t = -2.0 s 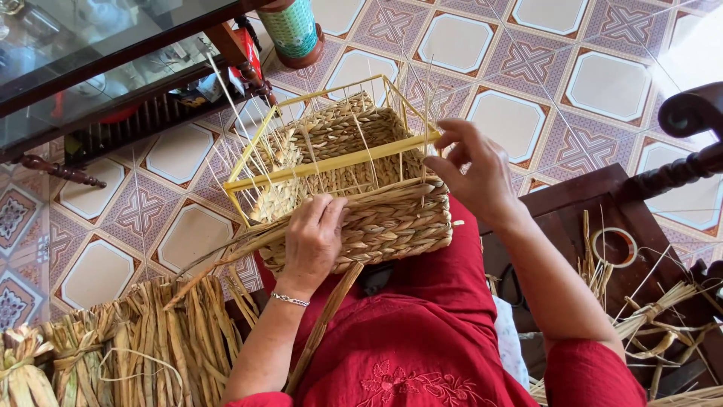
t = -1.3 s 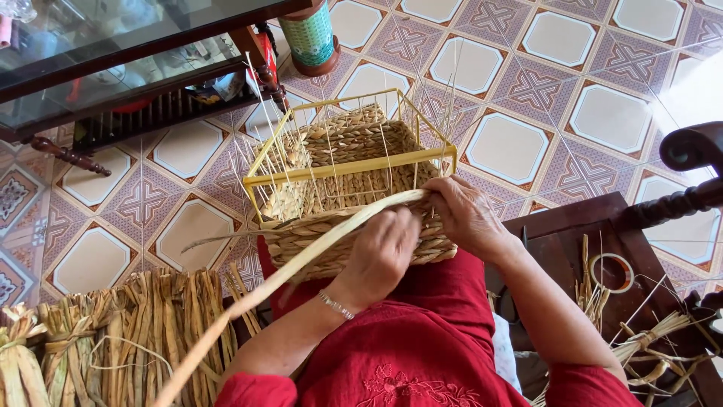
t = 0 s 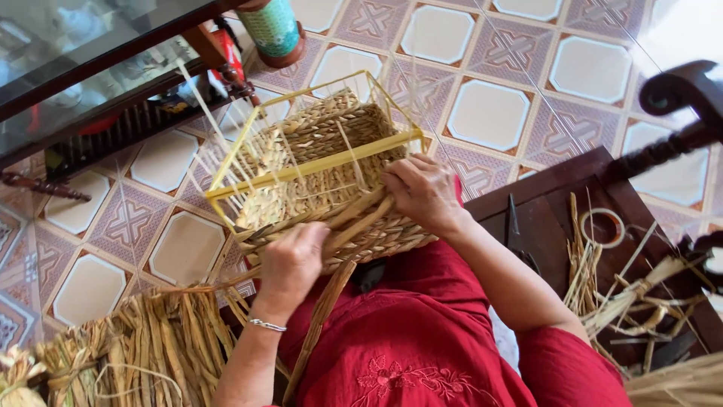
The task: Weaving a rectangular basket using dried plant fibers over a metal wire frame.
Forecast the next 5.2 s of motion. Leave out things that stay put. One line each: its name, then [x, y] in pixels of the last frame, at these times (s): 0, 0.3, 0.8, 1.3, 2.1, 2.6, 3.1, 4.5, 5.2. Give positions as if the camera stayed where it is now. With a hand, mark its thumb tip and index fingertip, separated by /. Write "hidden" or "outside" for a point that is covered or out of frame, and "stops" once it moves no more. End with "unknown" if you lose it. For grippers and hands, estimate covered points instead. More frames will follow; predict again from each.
woven basket with yellow wire frame: [325, 181] [334, 179] [334, 191] [338, 190] [329, 194] [324, 193] [322, 192] [316, 195] [322, 194]
thin bamboo stick: hidden hidden hidden [560, 297] [493, 119] [393, 138] hidden hidden hidden
pale dried fiber strand: [339, 232] hidden hidden hidden [239, 262] [238, 271] [217, 265] [330, 264] [335, 260]
left hand: [329, 232]/[323, 228] [299, 230]/[278, 235] [290, 236]/[275, 238] [300, 235]/[283, 236] [380, 248]/[360, 228] [329, 235]/[330, 221] [310, 232]/[315, 216] [315, 234]/[293, 214] [301, 270]/[277, 248]
right hand: [384, 176]/[388, 174] [399, 191]/[403, 176] [574, 280]/[579, 285] [572, 273]/[573, 279] [450, 157]/[445, 150] [387, 169]/[381, 161] [384, 214]/[369, 195] [362, 214]/[361, 204] [364, 191]/[369, 190]

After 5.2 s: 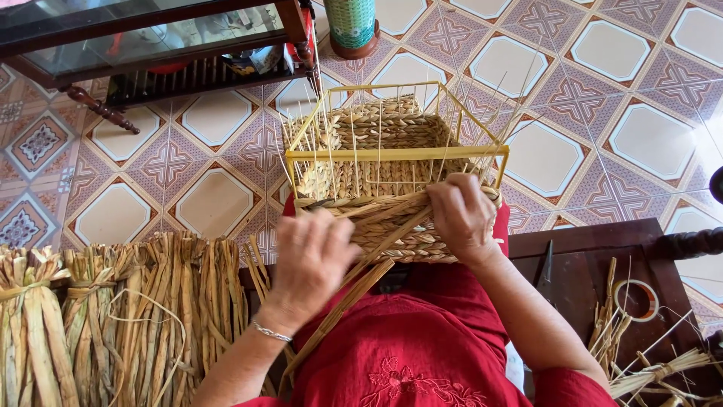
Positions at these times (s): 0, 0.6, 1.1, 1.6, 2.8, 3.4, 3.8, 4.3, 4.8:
woven basket with yellow wire frame: [393, 177] [390, 176] [391, 179] [391, 176] [385, 174] [396, 172] [399, 165] [402, 162] [401, 159]
pale dried fiber strand: [384, 243] [233, 246] [286, 152] [293, 221] [231, 217] [449, 138] [436, 138] [471, 223] [470, 225]
left hand: [352, 243]/[340, 216] [399, 232]/[401, 216] [415, 216]/[406, 221] [358, 209]/[359, 199] [309, 219]/[307, 201] [397, 230]/[409, 206] [391, 219]/[404, 205] [383, 110]/[381, 96] [408, 197]/[431, 203]
right hand: [430, 186]/[436, 186] [423, 207]/[421, 192] [428, 197]/[426, 188] [414, 202]/[415, 197] [399, 218]/[396, 208] [417, 240]/[418, 230] [419, 235]/[418, 227] [418, 232]/[421, 222] [413, 228]/[416, 216]

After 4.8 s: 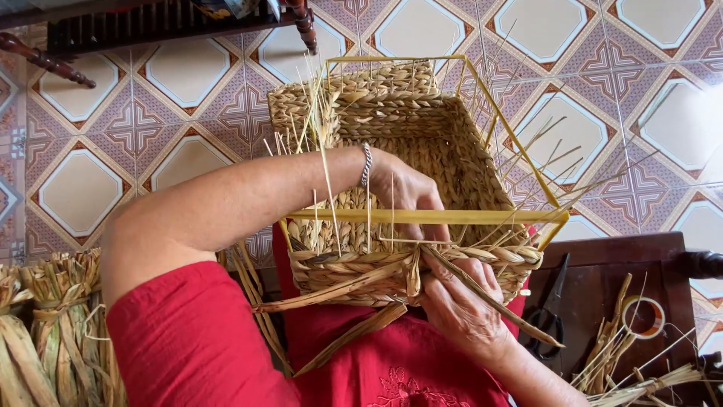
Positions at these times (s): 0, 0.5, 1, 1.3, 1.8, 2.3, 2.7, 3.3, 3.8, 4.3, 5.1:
woven basket with yellow wire frame: [412, 198] [414, 205] [415, 204] [414, 215] [410, 234] [412, 244] [410, 279] [418, 244] [414, 238] [410, 232] [409, 260]
pale dried fiber strand: [491, 300] [488, 282] [407, 226] [404, 235] [397, 253] [387, 277] [391, 284] [398, 295] [327, 373] [264, 375] [232, 308]
left hand: [418, 246]/[443, 246] [420, 213]/[420, 209] [348, 196]/[348, 162] [324, 158]/[313, 130] [350, 246]/[362, 236] [385, 270]/[384, 258] [398, 317]/[417, 326] [427, 297]/[424, 268] [383, 279]/[382, 268] [369, 274]/[371, 279] [356, 297]/[358, 283]
right hand: [423, 289]/[429, 280] [438, 287]/[459, 288] [440, 275]/[438, 261] [420, 252]/[414, 230] [414, 257]/[403, 244] [419, 267]/[397, 239] [425, 261]/[429, 245] [409, 358]/[411, 359] [403, 356]/[385, 360] [413, 253]/[416, 244] [416, 271]/[408, 259]

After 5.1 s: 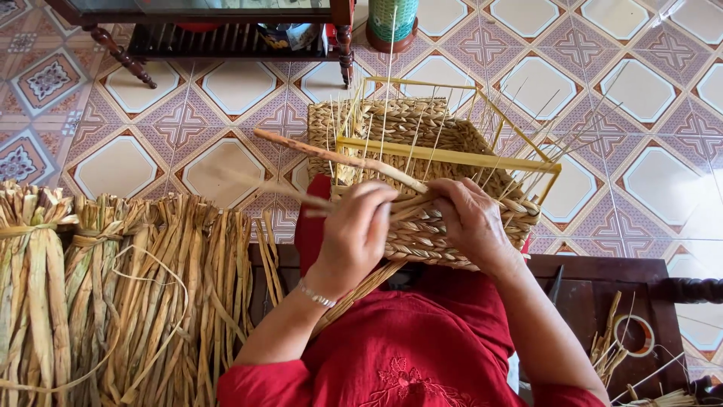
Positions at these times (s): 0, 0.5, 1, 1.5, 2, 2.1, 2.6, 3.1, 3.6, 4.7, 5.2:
long dried fiber strand: [356, 294] [356, 294] [324, 303] [300, 309] [187, 251] [245, 208] [278, 198] [280, 207] [283, 214] [271, 236] [268, 236]
pale dried fiber strand: [288, 192] [340, 257] [369, 262] [373, 261] [365, 258] [383, 248] [391, 245] [322, 243] [307, 172] [291, 211] [304, 203]
left hand: [389, 201]/[392, 190] [410, 212]/[410, 211] [399, 286]/[396, 270] [362, 288]/[373, 276] [343, 194]/[337, 196] [392, 197]/[391, 193] [407, 199]/[413, 189] [373, 240]/[374, 230] [398, 202]/[399, 190] [355, 198]/[356, 188] [366, 233]/[356, 216]
right hand: [437, 198]/[433, 184] [434, 195]/[431, 188] [424, 194]/[425, 187] [427, 191]/[428, 184] [424, 202]/[428, 198] [425, 209]/[426, 204] [429, 198]/[431, 196] [413, 190]/[405, 180] [419, 192]/[418, 181] [402, 188]/[407, 190] [403, 184]/[389, 174]

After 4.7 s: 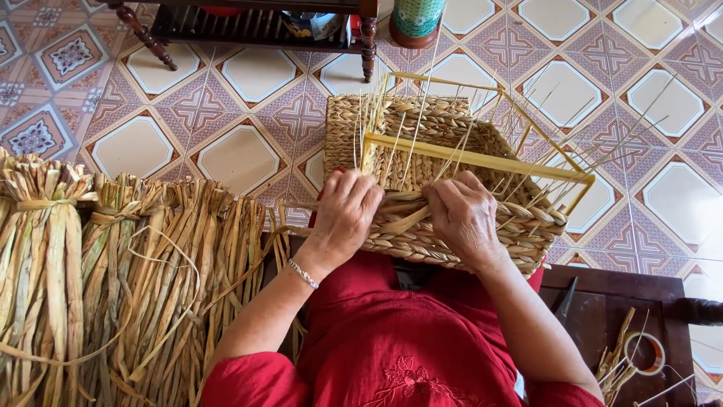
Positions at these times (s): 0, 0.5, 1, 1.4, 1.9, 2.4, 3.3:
long dried fiber strand: [288, 230] [285, 229] [268, 164] [293, 175] [282, 215] [273, 207] [288, 206]
pale dried fiber strand: [311, 206] [324, 199] [314, 207] [335, 222] [362, 241] [365, 242] [338, 165]
left hand: [375, 197]/[377, 187] [383, 234]/[374, 215] [402, 201]/[407, 190] [392, 174]/[396, 176] [374, 191]/[366, 165] [370, 193]/[358, 190] [389, 181]/[390, 169]
right hand: [425, 191]/[429, 194] [426, 187]/[413, 175] [423, 187]/[423, 180] [424, 184]/[426, 177] [406, 194]/[407, 183] [408, 181]/[419, 179] [411, 193]/[409, 185]

